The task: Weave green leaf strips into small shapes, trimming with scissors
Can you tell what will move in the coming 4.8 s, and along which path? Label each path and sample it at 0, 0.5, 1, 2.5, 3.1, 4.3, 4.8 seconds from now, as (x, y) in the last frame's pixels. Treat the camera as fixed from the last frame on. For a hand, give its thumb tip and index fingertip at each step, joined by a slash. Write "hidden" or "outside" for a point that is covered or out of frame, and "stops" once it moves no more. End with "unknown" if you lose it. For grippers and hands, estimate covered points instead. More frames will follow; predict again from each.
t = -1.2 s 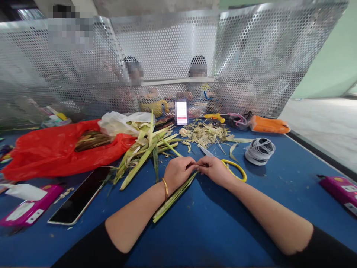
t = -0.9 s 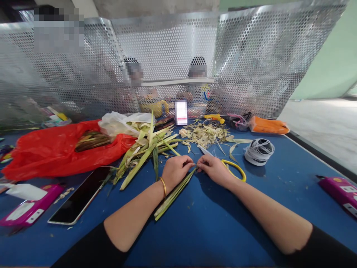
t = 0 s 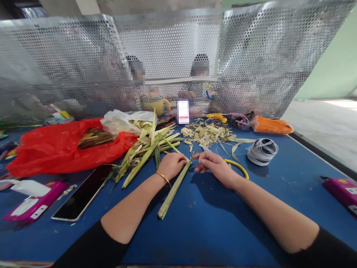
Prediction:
bunch of green leaf strips: (177, 185) (179, 190) (180, 194) (180, 201) (178, 195) stops
left hand: (186, 162)/(187, 165) (190, 161)/(190, 167) (195, 157)/(191, 163) (202, 173)/(199, 174) (200, 164)/(197, 166) (196, 167)/(197, 165) (196, 163)/(198, 165)
right hand: (199, 161)/(202, 165) (199, 163)/(200, 167) stops

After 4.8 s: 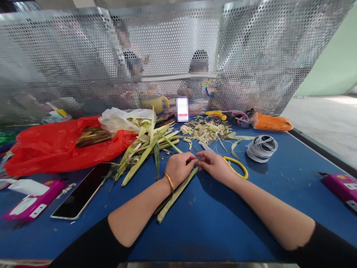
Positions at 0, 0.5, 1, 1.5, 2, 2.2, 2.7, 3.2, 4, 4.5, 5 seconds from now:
bunch of green leaf strips: (180, 191) (182, 190) (181, 181) (179, 187) (188, 191) (188, 190) (185, 192) (188, 193) (188, 189) (179, 177) (178, 175)
left hand: (196, 161)/(197, 162) (196, 159)/(195, 162) (187, 159)/(187, 162) (190, 154)/(189, 159) (192, 155)/(189, 159) (192, 155)/(189, 159) (192, 154)/(190, 159) (194, 156)/(191, 161) (203, 163)/(199, 164) (197, 158)/(196, 161) (194, 152)/(194, 156)
right hand: (198, 163)/(194, 160) (200, 161)/(200, 165) (201, 158)/(204, 162) (198, 159)/(199, 163) (197, 164)/(201, 169) (197, 161)/(199, 166) (196, 161)/(198, 166) (194, 163)/(199, 168) (198, 155)/(199, 158) (201, 155)/(197, 156) (199, 161)/(193, 161)

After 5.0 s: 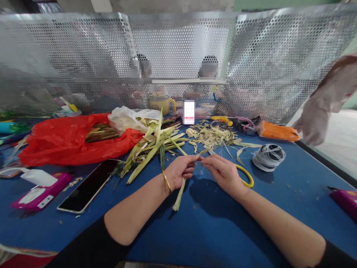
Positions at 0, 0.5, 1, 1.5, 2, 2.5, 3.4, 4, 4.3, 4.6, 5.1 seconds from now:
bunch of green leaf strips: (185, 177) (183, 175) (178, 171) (172, 165) (173, 164) (175, 165) (191, 186) (192, 187) (191, 187) (200, 198) (218, 148)
scissors with red and yellow handles: (230, 165) (230, 165) (226, 166) (214, 165) (214, 167) (214, 167) (225, 166) stops
left hand: (201, 155)/(201, 160) (205, 158)/(196, 161) (197, 153)/(192, 155) (187, 146)/(185, 147) (186, 147)/(185, 148) (190, 149)/(190, 149) (210, 162)/(205, 167) (202, 159)/(208, 166) (198, 159)/(208, 162) (206, 164)/(210, 170) (219, 177)/(222, 179)
right hand: (206, 165)/(200, 165) (202, 174)/(196, 172) (229, 175)/(227, 168) (217, 160)/(208, 164) (224, 151)/(203, 170) (221, 152)/(204, 169) (207, 167)/(208, 173) (232, 154)/(229, 144) (233, 152)/(228, 141) (202, 182)/(200, 182) (214, 159)/(215, 157)

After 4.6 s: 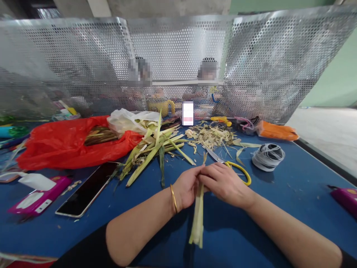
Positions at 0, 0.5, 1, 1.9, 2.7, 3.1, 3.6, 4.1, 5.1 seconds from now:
bunch of green leaf strips: (200, 199) (217, 148) (211, 150) (210, 157) (207, 163) (210, 162) (204, 171) (204, 166) (203, 171)
left hand: (205, 165)/(209, 171) (219, 177)/(222, 180) (216, 175)/(219, 180) (208, 164)/(215, 170) (200, 159)/(206, 162) (206, 166)/(213, 169) (212, 173)/(214, 179) (205, 162)/(211, 165) (203, 162)/(206, 161)
right hand: (201, 183)/(200, 183) (213, 160)/(214, 158) (215, 157)/(217, 159) (217, 158)/(218, 162) (209, 169)/(209, 163) (215, 159)/(215, 163) (207, 177)/(199, 171) (216, 161)/(215, 165) (206, 182)/(199, 181)

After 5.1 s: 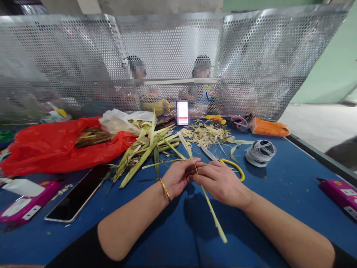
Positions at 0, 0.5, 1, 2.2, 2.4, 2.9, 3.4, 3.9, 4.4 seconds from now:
left hand: (197, 161)/(200, 160) (199, 163)/(201, 163) (198, 163)/(203, 163) (206, 170)/(205, 168) (201, 162)/(204, 167) (201, 163)/(201, 166) (201, 163)/(202, 167) (198, 162)/(202, 163) (204, 169)/(202, 167)
right hand: (200, 181)/(192, 179) (206, 162)/(204, 160) (205, 165)/(206, 171) (208, 170)/(211, 169) (210, 169)/(209, 166) (209, 168)/(211, 168) (198, 188)/(191, 180) (206, 172)/(208, 178) (208, 169)/(212, 176)

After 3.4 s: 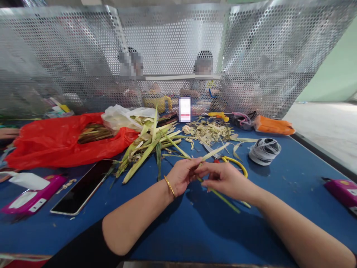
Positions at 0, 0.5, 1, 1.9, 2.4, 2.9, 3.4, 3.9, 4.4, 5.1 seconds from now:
bunch of green leaf strips: (201, 168) (199, 166) (199, 165) (196, 159) (196, 159) (203, 173) (204, 180) (187, 162) (187, 159) (201, 157)
left hand: (204, 160)/(205, 164) (200, 159)/(205, 160) (207, 166)/(204, 164) (201, 159)/(202, 161) (200, 156)/(200, 157) (215, 169)/(213, 171) (217, 175)/(213, 182) (193, 153)/(196, 155) (190, 151)/(192, 152) (198, 152)/(201, 154)
right hand: (201, 185)/(194, 177) (209, 169)/(211, 175) (211, 167)/(215, 173) (209, 165)/(210, 159) (210, 172)/(213, 182) (185, 160)/(188, 161) (184, 160)/(190, 166) (198, 170)/(197, 174) (180, 199)/(180, 187) (200, 150)/(203, 155)

